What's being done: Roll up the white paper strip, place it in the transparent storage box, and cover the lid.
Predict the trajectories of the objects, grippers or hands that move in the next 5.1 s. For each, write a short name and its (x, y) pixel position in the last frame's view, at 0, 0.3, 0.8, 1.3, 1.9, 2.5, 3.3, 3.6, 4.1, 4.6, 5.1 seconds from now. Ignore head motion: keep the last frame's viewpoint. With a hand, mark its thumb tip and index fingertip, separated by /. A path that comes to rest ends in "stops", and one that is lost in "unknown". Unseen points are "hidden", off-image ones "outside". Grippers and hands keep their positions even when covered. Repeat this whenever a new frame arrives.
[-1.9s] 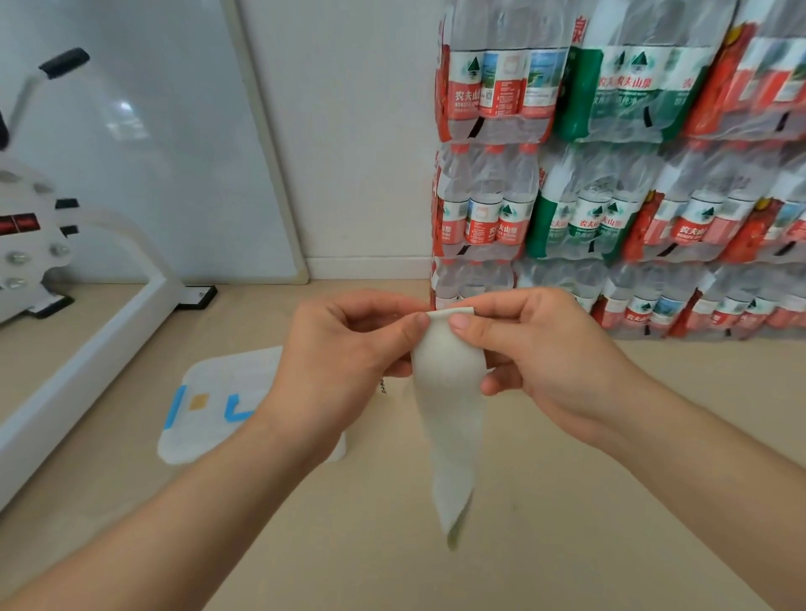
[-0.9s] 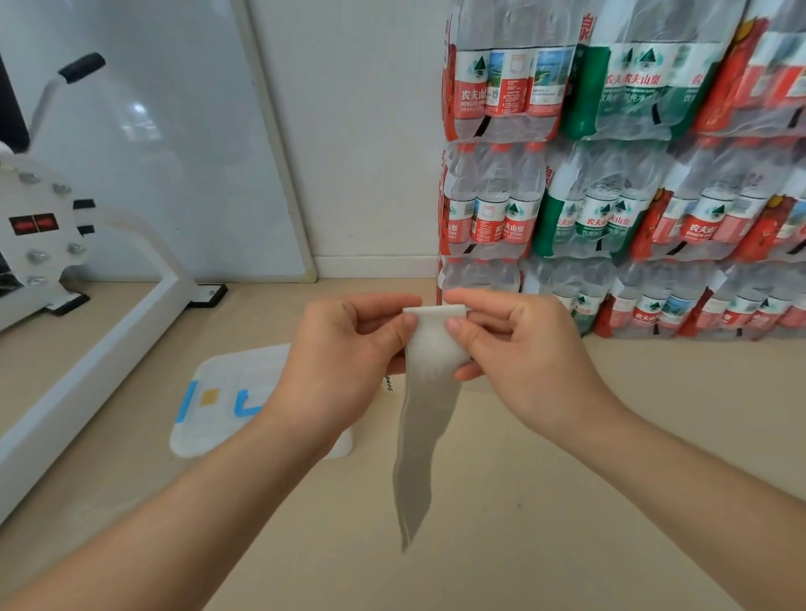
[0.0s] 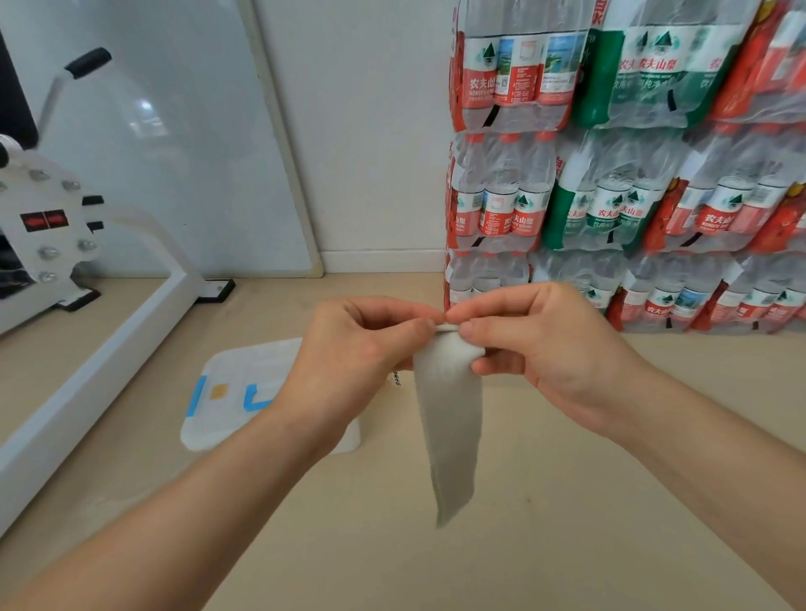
white paper strip: (451, 406) (452, 386) (468, 425) (447, 390) (434, 385) (458, 397) (450, 383) (436, 393) (445, 380) (445, 400) (441, 394)
left hand: (432, 328)/(449, 322) (439, 340)/(447, 329) (431, 342)/(443, 333) (448, 335)/(450, 320) (430, 330)/(436, 319) (440, 318)/(457, 326) (438, 319)/(450, 317) (433, 324)/(445, 323) (437, 318)/(454, 332) (444, 333)/(444, 332) (438, 321)/(455, 333)

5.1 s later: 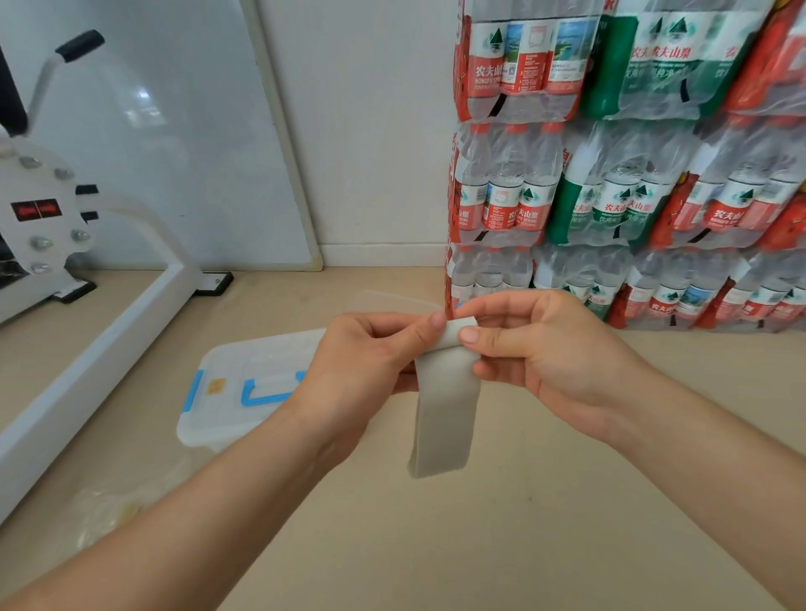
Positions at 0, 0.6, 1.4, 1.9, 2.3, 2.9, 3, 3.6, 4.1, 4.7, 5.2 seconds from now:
white paper strip: (446, 394) (455, 389) (450, 380) (461, 379) (481, 400) (416, 369) (436, 383) (446, 378) (435, 378) (452, 352) (445, 368)
left hand: (444, 317)/(461, 330) (451, 334)/(456, 325) (443, 324)/(439, 306) (462, 365)/(465, 306) (480, 402)/(504, 312) (457, 346)/(460, 297) (442, 346)/(451, 294) (439, 414)/(485, 313) (446, 414)/(468, 323) (441, 322)/(444, 320) (435, 353)/(442, 325)
right hand: (455, 338)/(448, 319) (459, 335)/(446, 326) (453, 348)/(437, 326) (457, 332)/(435, 320) (470, 353)/(420, 318) (418, 378)/(391, 328) (430, 368)/(395, 327) (432, 341)/(414, 356) (446, 343)/(416, 314) (467, 310)/(441, 298) (447, 342)/(449, 317)

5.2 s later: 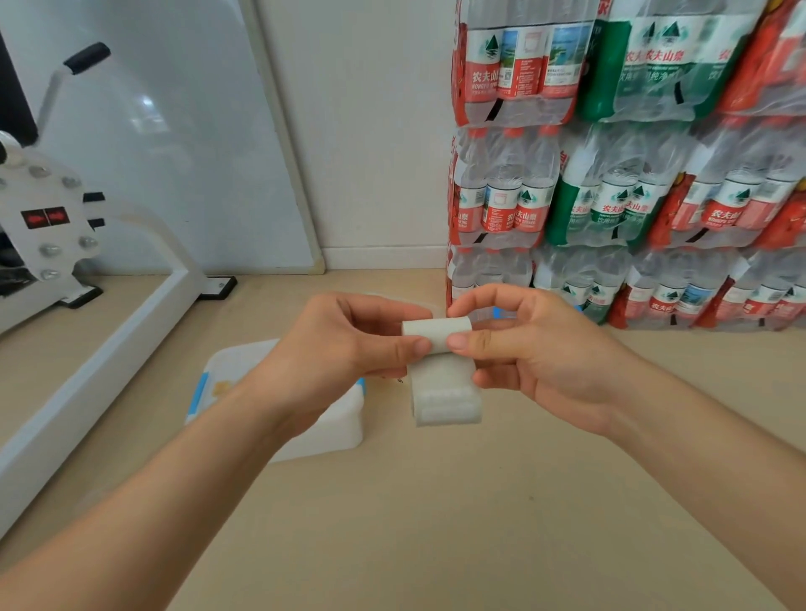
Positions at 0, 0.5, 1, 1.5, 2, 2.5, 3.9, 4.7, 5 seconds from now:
white paper strip: (442, 368) (438, 354) (432, 359) (441, 331) (443, 336) (446, 344) (439, 363) (474, 381) (495, 370)
transparent storage box without handle: (385, 372) (385, 372) (385, 372) (385, 372) (385, 372) (385, 372) (385, 372) (385, 372) (399, 327)
left hand: (432, 353)/(438, 326) (436, 349)/(436, 313) (443, 340)/(451, 312) (435, 327)/(422, 320) (452, 346)/(452, 302) (455, 355)/(448, 342) (441, 365)/(436, 349) (453, 384)/(455, 384) (407, 388)/(424, 366)
right hand: (444, 342)/(445, 318) (456, 352)/(462, 313) (444, 359)/(418, 323) (449, 341)/(439, 305) (441, 349)/(457, 303) (442, 352)/(433, 328) (438, 359)/(436, 318) (466, 378)/(456, 363) (496, 366)/(491, 354)

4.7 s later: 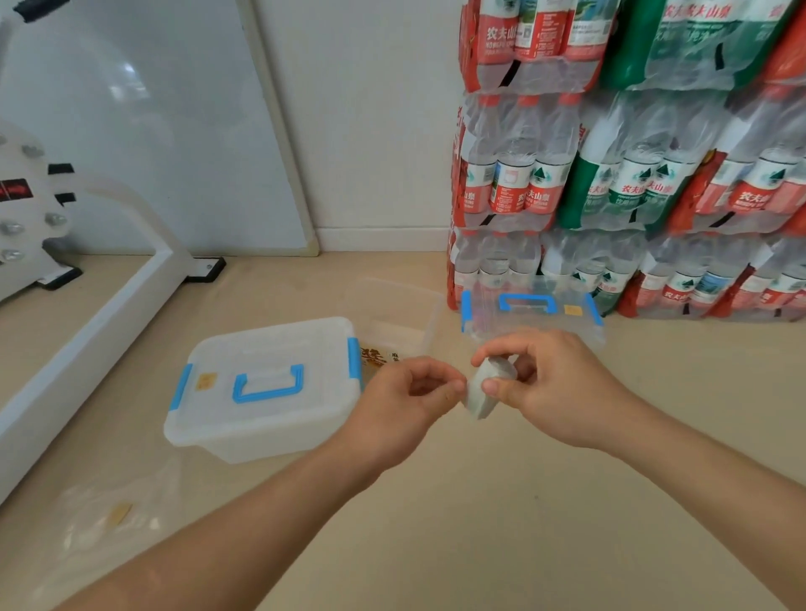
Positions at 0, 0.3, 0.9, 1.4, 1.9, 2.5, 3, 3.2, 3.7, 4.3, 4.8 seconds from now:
white paper strip: (487, 384) (508, 371) (507, 375) (550, 355) (508, 470) (455, 469) (383, 422) (394, 441) (416, 490) (408, 506) (410, 510)
transparent storage box without handle: (393, 328) (401, 320) (384, 269) (492, 511) (498, 548) (462, 550) stops
left hand: (464, 388)/(465, 387) (409, 383)/(426, 359) (396, 318)/(406, 290) outside (440, 568)/(444, 553) (437, 469)/(456, 460) (378, 430)/(385, 413) (395, 454)/(392, 435) (401, 502)/(400, 461) (387, 514)/(383, 472) (386, 512)/(383, 473)
right hand: (479, 381)/(467, 364) (509, 365)/(504, 352) (515, 371)/(506, 359) (562, 356)/(551, 337) (514, 466)/(500, 444) (473, 480)/(437, 453) (375, 430)/(381, 415) (393, 455)/(398, 433) (409, 503)/(414, 481) (404, 519)/(400, 503) (405, 520)/(418, 500)

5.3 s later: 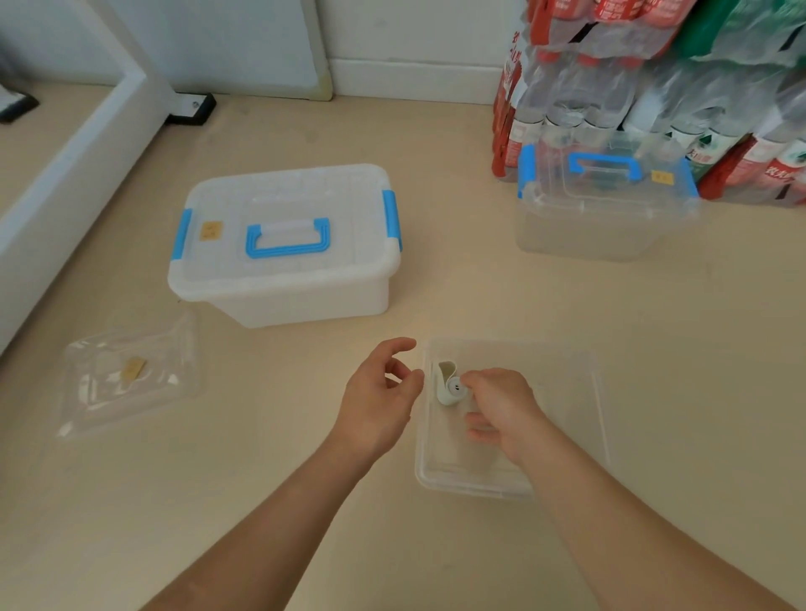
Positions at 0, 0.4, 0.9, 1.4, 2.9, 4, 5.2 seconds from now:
transparent lid with yellow sticker: (132, 370) (132, 370) (133, 370) (324, 472) (546, 295) (539, 415) (530, 419)
left hand: (418, 368)/(419, 340) (307, 359)/(321, 334) (206, 405)/(193, 376) (236, 503)/(216, 466) (407, 294)/(407, 315) (431, 377)/(436, 367) (427, 420)/(433, 419)
right hand: (464, 379)/(463, 385) (462, 334)/(473, 360) (289, 410)/(285, 397) (317, 482)/(338, 429) (664, 273)/(658, 293) (620, 412)/(592, 410) (599, 408)/(599, 418)

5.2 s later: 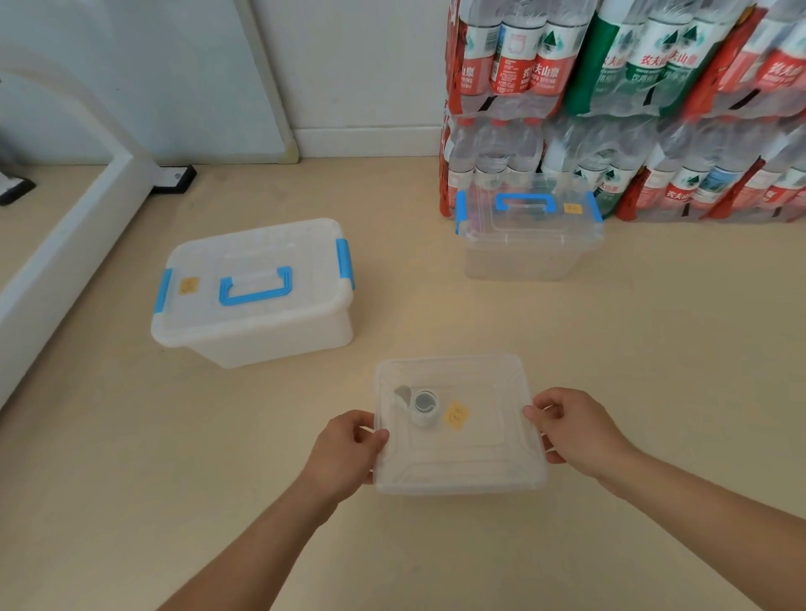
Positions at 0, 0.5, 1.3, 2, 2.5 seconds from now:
transparent storage box without handle: (460, 431) (460, 431) (458, 428) (464, 386) (483, 334)
transparent lid with yellow sticker: (457, 420) (455, 419) (457, 419) (463, 375) (485, 323)
left hand: (380, 433)/(385, 432) (397, 468)/(386, 462) (377, 356)/(389, 379) (395, 367)/(402, 376) (441, 376)/(418, 313)
right hand: (526, 408)/(527, 417) (530, 466)/(531, 450) (518, 351)/(512, 372) (523, 320)/(522, 339) (508, 341)/(523, 299)

